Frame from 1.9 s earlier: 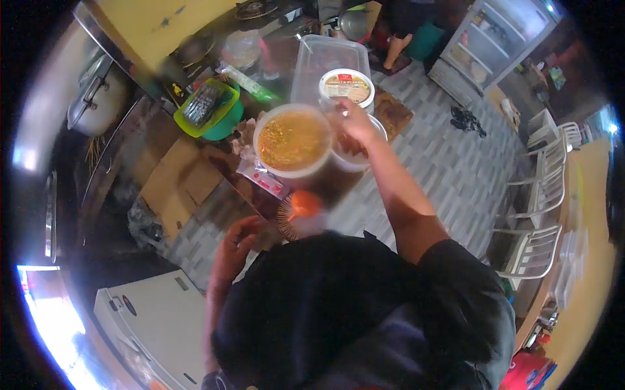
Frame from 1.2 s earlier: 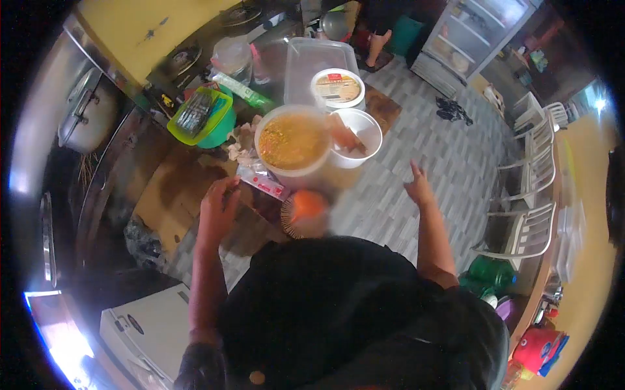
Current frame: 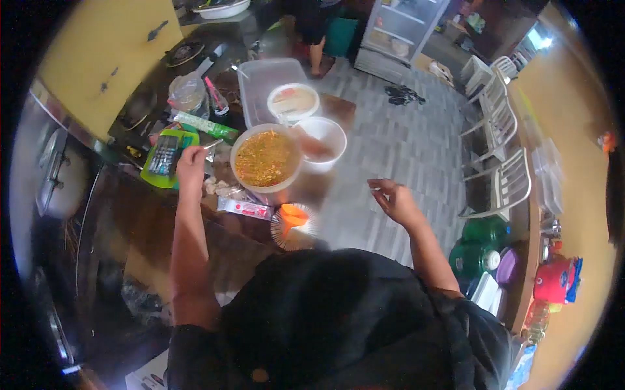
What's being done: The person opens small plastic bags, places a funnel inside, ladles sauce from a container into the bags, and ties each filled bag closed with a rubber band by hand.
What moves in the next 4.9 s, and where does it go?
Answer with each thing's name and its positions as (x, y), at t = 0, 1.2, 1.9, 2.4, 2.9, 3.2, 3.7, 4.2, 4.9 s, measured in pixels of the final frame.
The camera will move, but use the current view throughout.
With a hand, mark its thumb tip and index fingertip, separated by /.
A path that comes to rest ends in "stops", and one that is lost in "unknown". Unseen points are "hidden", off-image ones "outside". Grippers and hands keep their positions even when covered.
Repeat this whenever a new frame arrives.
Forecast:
orange plastic funnel: (292, 216) (292, 216) (292, 216) (292, 216) (291, 218) (294, 216) (274, 199) (256, 200) (261, 193)
small clear plastic bag: (212, 145) (197, 237) (212, 267) (211, 248) (216, 253) (229, 250) (239, 245) (245, 240) (252, 234)
left hand: (206, 153)/(204, 152) (192, 274)/(182, 260) (205, 274)/(185, 243) (213, 263)/(196, 241) (225, 242)/(222, 242) (240, 242)/(235, 241) (246, 238)/(239, 236) (250, 234)/(239, 231) (253, 232)/(251, 230)
right hand: (375, 195)/(372, 184) (207, 196)/(198, 187) (219, 266)/(181, 238) (221, 245)/(206, 216) (295, 225)/(292, 208) (310, 230)/(307, 221) (291, 215)/(291, 210) (275, 225)/(273, 218) (283, 216)/(281, 209)

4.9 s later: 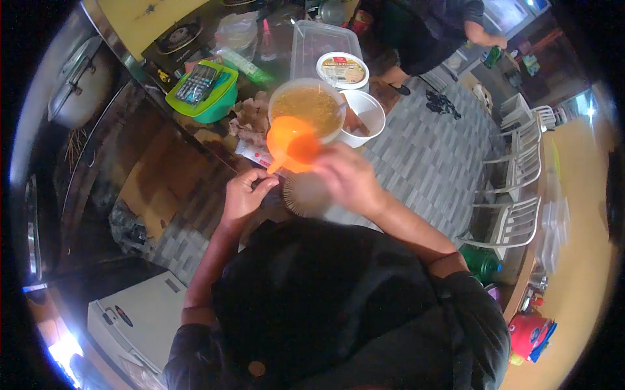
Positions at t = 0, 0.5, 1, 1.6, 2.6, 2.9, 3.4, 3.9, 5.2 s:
orange plastic funnel: (292, 144) (297, 138) (295, 143) (303, 146) (307, 141) (306, 139) (304, 142) (318, 132) (313, 149)
small clear plastic bag: (270, 182) (271, 180) (273, 182) (282, 182) (284, 177) (284, 176) (280, 176) (285, 170) (289, 183)
left hand: (273, 181)/(271, 178) (273, 181)/(272, 177) (276, 183)/(274, 180) (281, 181)/(277, 179) (288, 181)/(283, 177) (287, 182)/(284, 175) (284, 178)/(280, 175) (283, 174)/(287, 172) (289, 183)/(291, 181)
right hand: (318, 170)/(319, 162) (323, 157)/(326, 152) (321, 164)/(323, 157) (330, 168)/(332, 162) (331, 161)/(334, 155) (330, 161)/(333, 154) (330, 165)/(332, 158) (343, 154)/(345, 149) (339, 174)/(339, 166)

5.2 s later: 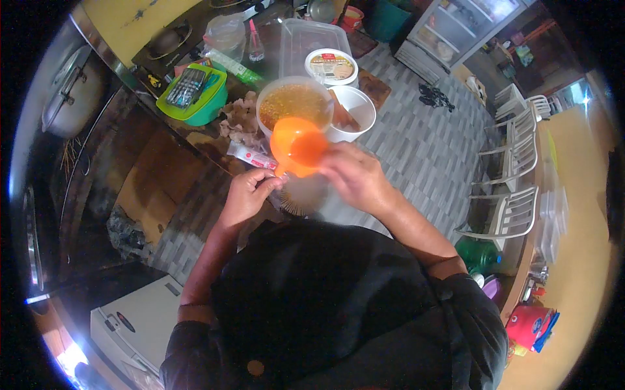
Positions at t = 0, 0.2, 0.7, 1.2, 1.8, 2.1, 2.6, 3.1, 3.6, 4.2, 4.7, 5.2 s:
orange plastic funnel: (298, 146) (301, 147) (302, 142) (299, 147) (292, 156) (282, 153) (209, 131) (177, 156) (199, 198) (188, 198) (200, 189) (218, 194)
small clear plastic bag: (278, 181) (275, 180) (276, 177) (279, 181) (266, 172) (258, 167) (245, 158) (218, 167) (226, 186) (235, 206) (244, 197) (263, 201)
metal ladle: hidden hidden hidden hidden hidden hidden hidden hidden (310, 103) (285, 120) hidden hidden
left hand: (278, 182)/(280, 179) (278, 181)/(277, 179) (282, 184)/(275, 181) (282, 183)/(272, 178) (287, 183)/(289, 173) (282, 187)/(293, 173) (232, 153)/(239, 148) (203, 173)/(207, 167) (225, 204)/(227, 193) (207, 205)/(207, 195) (213, 205)/(214, 194) (236, 209)/(233, 199)
right hand: (325, 171)/(324, 162) (328, 172)/(328, 162) (329, 165)/(330, 157) (329, 172)/(327, 163) (318, 181)/(318, 172) (315, 178)/(313, 171) unknown

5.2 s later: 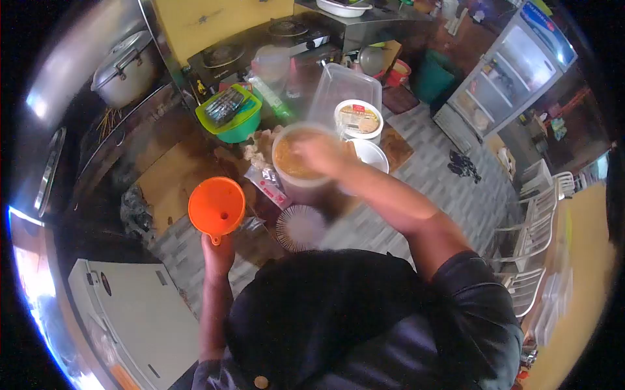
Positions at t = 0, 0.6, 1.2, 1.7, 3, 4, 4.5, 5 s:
orange plastic funnel: (217, 207) (218, 216) (217, 214) (223, 207) (247, 194) (285, 158) (281, 156) (246, 172)
small clear plastic bag: (252, 225) (255, 238) (257, 236) (271, 235) hidden hidden hidden (280, 199)
metal ladle: hidden hidden hidden (317, 139) (348, 129) (365, 101) (378, 114) (356, 129)
left hand: (227, 224)/(227, 215) (230, 233)/(229, 225) (227, 230)/(227, 222) (234, 224)/(234, 217) (254, 213)/(257, 204) (289, 176)/(295, 169) (288, 175)/(289, 169) (265, 193)/(266, 183)
right hand: (300, 157)/(304, 157) (304, 152)/(306, 151) (307, 149)/(309, 149) (318, 124)/(318, 123) (388, 104)/(383, 103) (441, 64)/(428, 62) (455, 114)/(436, 108) (423, 105)/(410, 105)

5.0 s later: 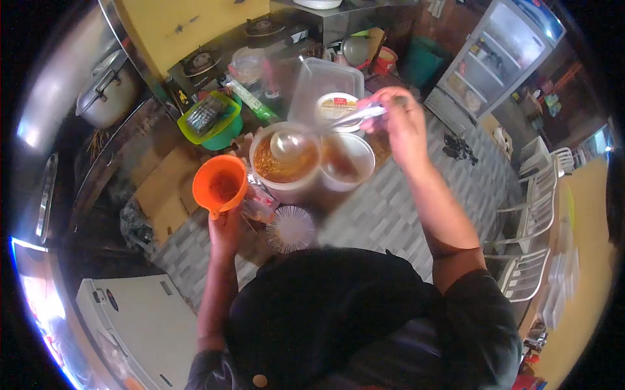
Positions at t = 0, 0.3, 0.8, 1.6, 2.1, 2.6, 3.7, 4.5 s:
orange plastic funnel: (220, 183) (215, 193) (211, 201) (209, 210) (209, 203) (212, 204) (229, 196) (257, 165)
small clear plastic bag: (256, 207) (246, 219) (246, 223) (243, 232) (245, 225) (243, 223) (256, 224) (276, 199)
metal ladle: (322, 128) (301, 156) hidden hidden (290, 132) (284, 148) (315, 132) (317, 116)
left hand: (240, 203)/(241, 192) (230, 212)/(230, 205) (224, 219)/(226, 212) (225, 225)/(226, 215) (225, 220)/(224, 214) (226, 220)/(229, 210) (238, 214)/(240, 207) (266, 185)/(270, 178)
right hand: (392, 93)/(379, 95) (323, 141)/(316, 143) (288, 150)/(283, 147) (286, 156)/(284, 153) (293, 106)/(295, 108) (292, 139)/(289, 134) (365, 94)/(359, 96) (396, 60)/(380, 62)

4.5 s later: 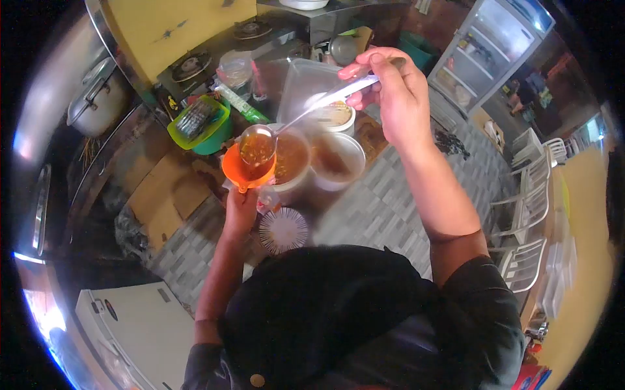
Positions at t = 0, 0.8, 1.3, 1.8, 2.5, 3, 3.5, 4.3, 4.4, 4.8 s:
orange plastic funnel: (247, 168) (245, 161) (240, 178) (229, 211) (213, 227) (212, 209) (240, 180) (238, 172) stops
small clear plastic bag: (268, 201) (263, 201) (265, 206) (260, 237) (245, 243) (254, 227) (265, 208) (255, 208) (256, 208) (260, 212)
metal ladle: (303, 115) (303, 104) (310, 122) (266, 154) hidden hidden hidden hidden hidden hidden
thin wooden skewer: hidden hidden hidden hidden hidden hidden (251, 86) (211, 125) (211, 118) (211, 142)
left hand: (256, 187)/(260, 180) (255, 181)/(259, 174) (248, 197)/(252, 190) (239, 229)/(239, 219) (224, 244)/(223, 235) (229, 227)/(230, 218) (250, 200)/(250, 192) (244, 197)/(244, 189) (244, 197)/(245, 188) (248, 200)/(250, 192)
right hand: (380, 56)/(364, 59) (395, 55)/(380, 55) (360, 78)/(350, 82) (262, 156)/(261, 151) (253, 163)/(255, 162) (256, 106)/(264, 100) (265, 39)/(272, 21) (204, 76)/(195, 78) (209, 59)/(199, 55) (191, 95)/(185, 87)

